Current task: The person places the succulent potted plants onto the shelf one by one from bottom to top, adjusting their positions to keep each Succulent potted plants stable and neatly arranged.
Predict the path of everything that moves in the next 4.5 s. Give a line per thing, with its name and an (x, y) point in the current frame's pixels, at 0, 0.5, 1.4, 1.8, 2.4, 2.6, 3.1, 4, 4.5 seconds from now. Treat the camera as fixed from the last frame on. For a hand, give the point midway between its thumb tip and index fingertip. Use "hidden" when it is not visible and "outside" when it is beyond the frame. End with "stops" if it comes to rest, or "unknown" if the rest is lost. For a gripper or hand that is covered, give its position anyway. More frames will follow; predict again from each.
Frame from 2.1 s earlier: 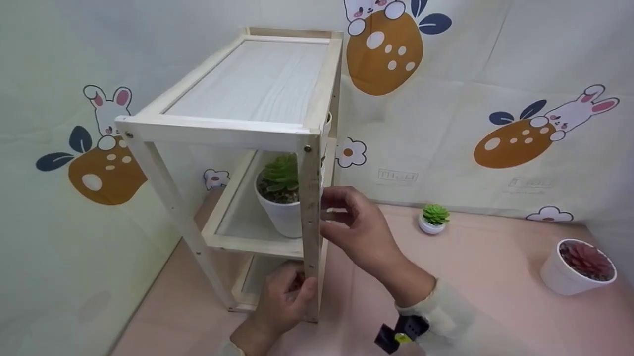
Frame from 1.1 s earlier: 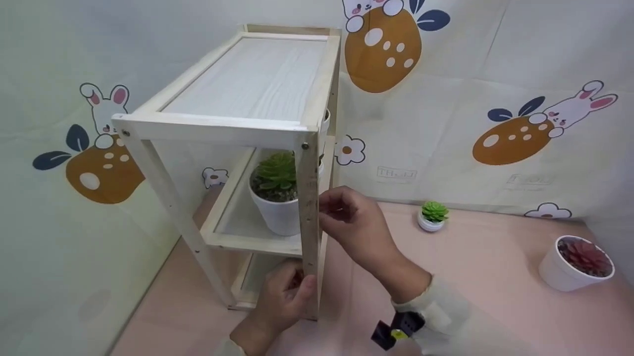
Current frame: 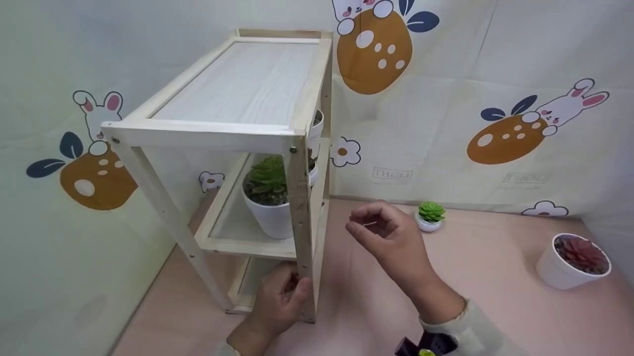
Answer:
red succulent in white pot: (573, 262) (573, 262) (573, 262) (573, 262) (573, 262) (573, 262) (587, 257) stops
right hand: (346, 225) (380, 236) (454, 233) (489, 224) (566, 223) (582, 228) (589, 245) (575, 256) (568, 260)

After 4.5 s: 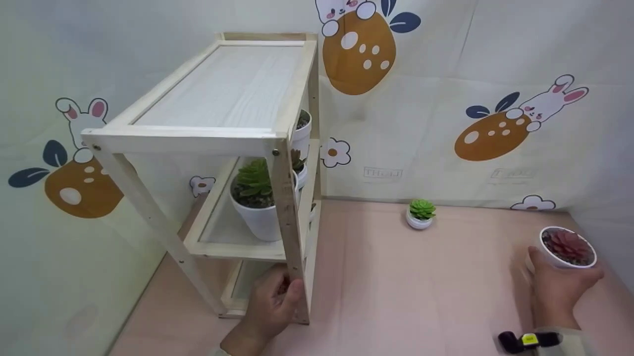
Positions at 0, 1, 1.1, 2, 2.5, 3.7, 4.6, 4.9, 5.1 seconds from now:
red succulent in white pot: (565, 251) (567, 252) (567, 252) (555, 245) (544, 240) (500, 227) (445, 158) (422, 125) (413, 104)
right hand: (555, 252) (559, 254) (558, 253) (549, 243) (542, 236) (486, 216) (439, 148) (418, 121) (408, 101)

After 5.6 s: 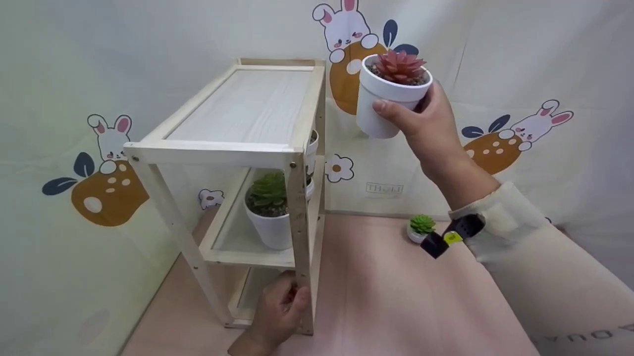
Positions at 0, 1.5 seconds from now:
red succulent in white pot: (392, 94) (327, 39)
right hand: (384, 89) (325, 37)

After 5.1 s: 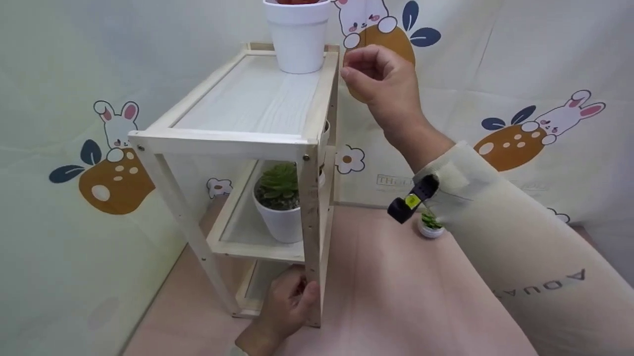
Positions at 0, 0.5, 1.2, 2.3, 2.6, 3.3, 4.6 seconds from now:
right hand: (342, 69) (387, 126) (438, 185) (442, 216) (439, 220) (428, 225) (428, 227)

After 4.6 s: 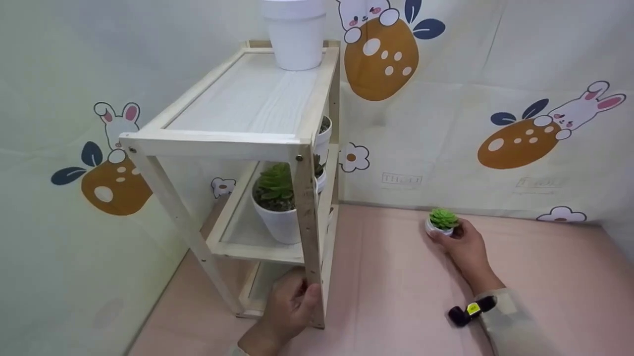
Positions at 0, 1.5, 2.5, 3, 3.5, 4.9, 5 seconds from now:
small green succulent in round white pot: (441, 223) (439, 209) (415, 156) (391, 117) (365, 75) (292, 61) (290, 62)
right hand: (436, 227) (434, 211) (408, 159) (384, 121) (359, 82) (288, 68) (287, 68)

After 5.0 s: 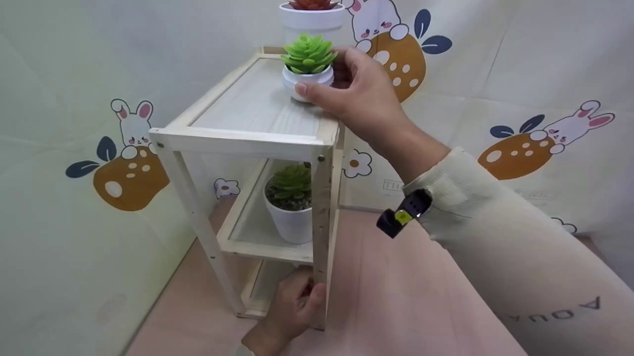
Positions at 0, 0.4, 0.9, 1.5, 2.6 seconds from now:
right hand: (305, 75) (300, 78) (302, 79) (323, 84) (429, 208)

